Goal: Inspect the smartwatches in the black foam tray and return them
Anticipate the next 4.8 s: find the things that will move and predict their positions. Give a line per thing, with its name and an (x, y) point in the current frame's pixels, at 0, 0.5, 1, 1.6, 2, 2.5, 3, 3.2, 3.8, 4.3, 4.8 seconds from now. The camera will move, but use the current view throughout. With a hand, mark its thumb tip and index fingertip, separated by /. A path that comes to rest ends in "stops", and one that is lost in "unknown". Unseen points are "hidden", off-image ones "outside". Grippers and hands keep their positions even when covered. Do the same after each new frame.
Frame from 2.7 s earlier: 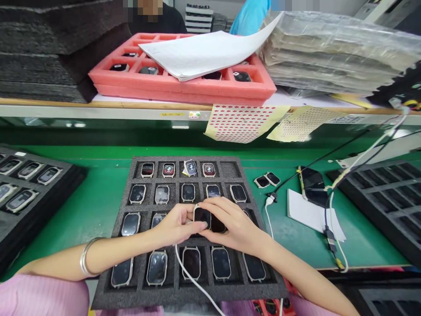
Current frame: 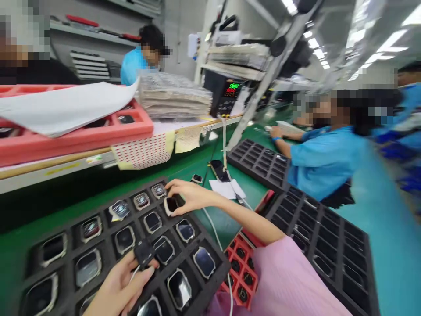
black charging dock with white cable: (144, 253) hidden hidden hidden (138, 251) (126, 258) (117, 261) (113, 263) (104, 256) (104, 271) (106, 262)
silver smartwatch: (172, 205) (137, 246) (139, 256) (146, 252) (168, 204) stops
silver smartwatch: (153, 221) (153, 221) (153, 221) (153, 221) (153, 221) (150, 214) (133, 246) (135, 253) (136, 237) (136, 265) (135, 281)
left hand: (156, 263)/(155, 257) (143, 250)/(144, 246) (144, 255)/(142, 256) (148, 262)/(147, 250) (149, 262)/(151, 246) (139, 271)/(141, 258) (132, 275)/(134, 255) (127, 273)/(134, 260) (119, 272)/(121, 249) (122, 280)/(112, 276) (128, 293)/(115, 264)
right hand: (171, 217)/(168, 202) (138, 256)/(127, 242) (139, 266)/(126, 249) (143, 266)/(131, 243) (165, 211)/(157, 199) (146, 226)/(142, 211) (131, 256)/(117, 240) (131, 268)/(117, 252) (127, 256)/(119, 236) (127, 278)/(116, 264) (132, 315)/(104, 284)

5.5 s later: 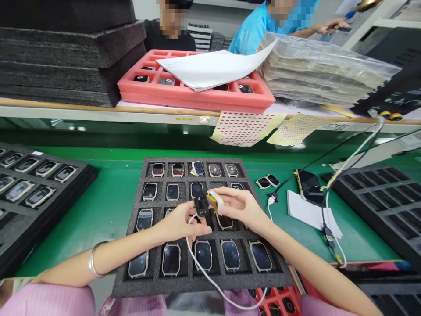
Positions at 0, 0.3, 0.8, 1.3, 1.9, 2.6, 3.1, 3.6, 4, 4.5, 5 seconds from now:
black charging dock with white cable: (201, 205) hidden hidden hidden hidden (203, 215) (196, 216) hidden hidden hidden hidden
silver smartwatch: (215, 200) (203, 211) (201, 217) (201, 217) (201, 218) (222, 190) (220, 189) stops
silver smartwatch: (197, 190) (197, 190) (197, 190) (197, 190) (197, 190) (197, 190) (200, 194) (190, 209) (188, 213) (187, 215) (190, 211)
left hand: (212, 232)/(209, 214) (212, 228)/(211, 214) (209, 221)/(206, 219) (208, 221)/(205, 220) (209, 223)/(205, 222) (212, 225)/(208, 226) (203, 227)/(202, 224) (197, 225)/(194, 219) (197, 219)/(192, 223) (195, 218)/(191, 221) (198, 222)/(195, 219)
right hand: (218, 210)/(209, 193) (206, 219)/(197, 203) (200, 224)/(193, 206) (202, 227)/(194, 205) (201, 231)/(195, 206) (223, 200)/(217, 184) (199, 204)/(203, 192) (193, 220)/(183, 204) (191, 223)/(182, 206) (190, 222)/(181, 206) (192, 219)/(184, 200)

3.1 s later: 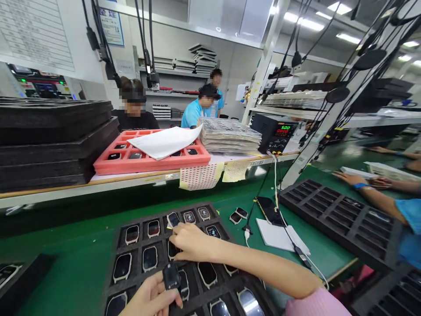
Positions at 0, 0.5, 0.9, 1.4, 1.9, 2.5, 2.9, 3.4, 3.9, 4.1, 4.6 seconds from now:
black charging dock with white cable: (171, 276) hidden hidden hidden hidden (144, 282) (139, 284) hidden hidden hidden hidden
silver smartwatch: (174, 248) (164, 270) (163, 275) (162, 279) (165, 273) (166, 259) (167, 251) (167, 243) stops
silver smartwatch: (150, 258) (150, 258) (150, 258) (150, 258) (150, 258) (144, 255) (146, 251) (142, 284) (143, 293) stops
left hand: (178, 287)/(180, 286) (172, 285)/(170, 281) (171, 278)/(168, 287) (169, 278)/(166, 285) (171, 281)/(170, 281) (152, 290)/(154, 290) (146, 296)/(149, 291) (146, 283)/(150, 284) (146, 291)/(150, 293) (146, 290)/(146, 297) (145, 292)/(146, 297)
right hand: (175, 260)/(176, 244) (167, 282)/(155, 265) (166, 288)/(155, 269) (164, 287)/(153, 268) (166, 280)/(156, 260) (148, 262)/(145, 251) (146, 263)/(142, 247) (143, 298)/(131, 282) (143, 304)/(131, 283) (142, 315)/(132, 282) (141, 312)/(134, 281)

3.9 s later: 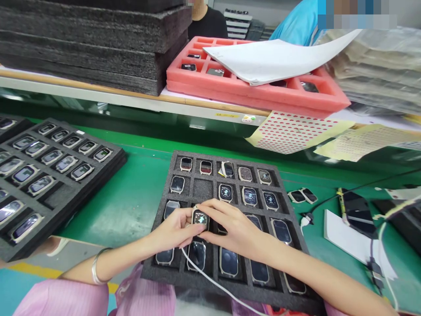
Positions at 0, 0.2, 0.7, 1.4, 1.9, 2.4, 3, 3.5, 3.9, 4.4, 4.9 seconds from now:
black charging dock with white cable: hidden hidden hidden (198, 229) (184, 227) (182, 222) hidden hidden hidden (189, 247) (178, 244)
silver smartwatch: (201, 220) (200, 220) (201, 220) (203, 188) hidden hidden (201, 188) stops
silver smartwatch: (177, 184) (177, 184) (177, 184) (177, 184) (179, 184) (180, 182) (182, 222) (183, 230) (187, 230) (177, 184) (175, 185)
left hand: (209, 224)/(207, 224) (208, 223)/(204, 225) (208, 225)/(204, 225) (207, 251)/(206, 241) (190, 240)/(192, 236) (193, 245)/(193, 232) (190, 233)/(186, 232) (189, 237)/(190, 233) (196, 235)/(192, 236) (196, 274)/(198, 260) (184, 262)/(189, 247)
right hand: (202, 229)/(194, 209) (200, 235)/(195, 209) (200, 232)/(196, 209) (204, 198)/(201, 180) (178, 190)/(177, 186) (180, 193)/(175, 179) (185, 236)/(174, 216) (185, 239)/(174, 222) (189, 242)/(182, 218) (177, 191)/(178, 176) (170, 222)/(172, 214)

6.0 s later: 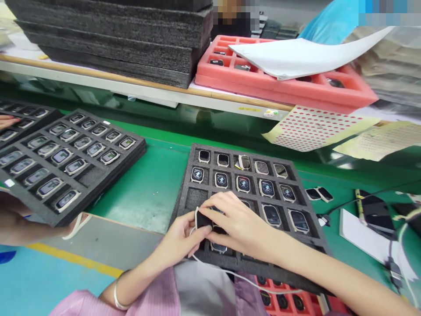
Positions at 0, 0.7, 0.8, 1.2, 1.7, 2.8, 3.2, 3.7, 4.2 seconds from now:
black charging dock with white cable: hidden hidden hidden hidden hidden (213, 227) (216, 219) hidden hidden
silver smartwatch: (203, 220) (205, 223) (203, 223) (204, 223) (203, 224) (196, 202) stops
silver smartwatch: (221, 200) (221, 200) (221, 200) (221, 200) (221, 200) (219, 204) (235, 202) (219, 226) (219, 231)
left hand: (213, 226)/(213, 223) (214, 226)/(215, 222) (213, 225)/(214, 223) (215, 226)/(215, 222) (214, 226)/(215, 222) (226, 249)/(228, 231) (231, 244)/(226, 226) (230, 230)/(227, 227) (231, 235)/(227, 236)
right hand: (208, 228)/(200, 214) (209, 232)/(200, 218) (208, 235)/(199, 218) (206, 236)/(201, 217) (206, 238)/(201, 217) (218, 212)/(222, 205) (234, 211)/(230, 195) (222, 239)/(214, 220) (223, 246)/(212, 223)

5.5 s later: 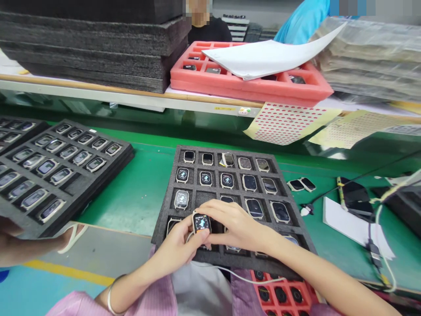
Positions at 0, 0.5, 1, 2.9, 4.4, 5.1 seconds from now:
black charging dock with white cable: hidden (209, 238) (219, 226) hidden (238, 238) hidden
silver smartwatch: (201, 224) (210, 207) stops
silver smartwatch: (227, 200) (230, 208) (234, 213) (214, 230) (234, 210) (234, 210)
silver smartwatch: (254, 207) (254, 207) (254, 207) (254, 207) (253, 243) (237, 244)
left hand: (210, 232)/(209, 225) (222, 255)/(221, 239) (235, 239)/(229, 224) (222, 234)/(218, 241) (258, 269)/(252, 241) (250, 249)/(248, 245)
right hand: (204, 237)/(196, 214) (226, 215)/(224, 204) (234, 223)/(234, 209) outside/(229, 269) (263, 251)/(250, 231) (240, 256)/(231, 230)

